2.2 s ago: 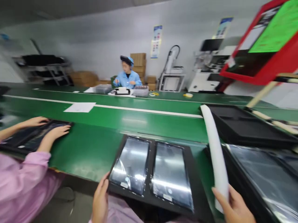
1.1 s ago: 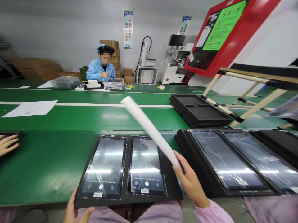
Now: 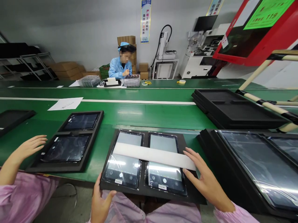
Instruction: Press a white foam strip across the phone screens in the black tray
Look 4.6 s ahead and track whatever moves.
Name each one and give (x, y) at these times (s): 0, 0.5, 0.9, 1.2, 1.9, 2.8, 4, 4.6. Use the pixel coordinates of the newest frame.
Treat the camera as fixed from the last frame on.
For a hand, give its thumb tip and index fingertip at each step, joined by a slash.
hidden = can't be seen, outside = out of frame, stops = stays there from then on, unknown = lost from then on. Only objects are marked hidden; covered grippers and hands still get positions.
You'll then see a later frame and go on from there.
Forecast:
left hand: (113, 186)/(100, 173) (116, 184)/(100, 170) (109, 174)/(104, 161) (113, 165)/(106, 153) (112, 172)/(109, 158) (124, 176)/(112, 158) (130, 193)/(137, 179) (115, 179)/(111, 166)
right hand: (185, 168)/(183, 153) (189, 176)/(187, 172) (177, 175)/(186, 165) (172, 171)/(187, 164) (181, 179)/(187, 170) (179, 181)/(187, 171) (183, 182)/(186, 169) (186, 179)/(186, 167)

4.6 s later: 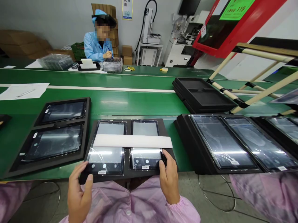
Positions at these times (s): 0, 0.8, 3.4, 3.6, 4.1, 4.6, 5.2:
white foam strip: (133, 141) (137, 145) (159, 154) (138, 140) (130, 139) (128, 137) (131, 138)
left hand: (92, 175)/(87, 163) (108, 148)/(110, 134) (114, 163)/(122, 143) (106, 144)/(113, 132) (95, 147)/(91, 139) (96, 145)/(90, 139) (91, 146)/(90, 140)
right hand: (162, 161)/(162, 151) (172, 150)/(171, 143) (185, 146)/(181, 142) (167, 143)/(167, 134) (160, 133)/(161, 129) (162, 133)/(162, 130) (164, 134)/(165, 133)

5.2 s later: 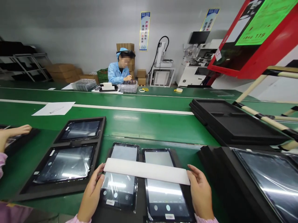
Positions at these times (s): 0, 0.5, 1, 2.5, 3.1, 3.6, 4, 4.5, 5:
white foam strip: (147, 171) (149, 171) (149, 171) (149, 171) (149, 171) (149, 171) (147, 169) (99, 168) (93, 193)
black tray holding two phone screens: (141, 185) (143, 191) (142, 187) (144, 186) (143, 184) (143, 180) (142, 180) (141, 178) (141, 181)
left hand: (103, 173)/(102, 164) (108, 193)/(99, 176) (111, 192)/(103, 173) (112, 188)/(105, 170) (116, 207)/(121, 193) (121, 202)/(124, 187) (129, 171)/(129, 155) (98, 185)/(95, 176) (95, 210)/(95, 200)

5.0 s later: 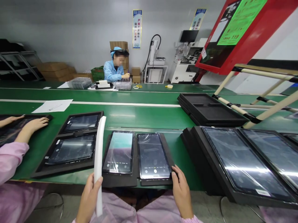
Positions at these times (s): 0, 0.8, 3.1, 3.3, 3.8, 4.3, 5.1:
white foam strip: (98, 162) (96, 173) (80, 162) (96, 174) (97, 146) (113, 123) (127, 123)
black tray holding two phone screens: (136, 159) (140, 169) (137, 167) (139, 165) (141, 167) stops
left hand: (100, 175)/(99, 172) (95, 183)/(100, 177) (84, 178)/(91, 176) (95, 179)/(100, 177) (101, 158)/(104, 155) (112, 140)/(113, 140) (125, 131)/(123, 134)
right hand: (174, 172)/(172, 167) (183, 172)/(181, 172) (186, 173)/(179, 167) (184, 165)/(178, 163) (137, 183)/(130, 177) (166, 193)/(180, 170) (166, 191)/(183, 171)

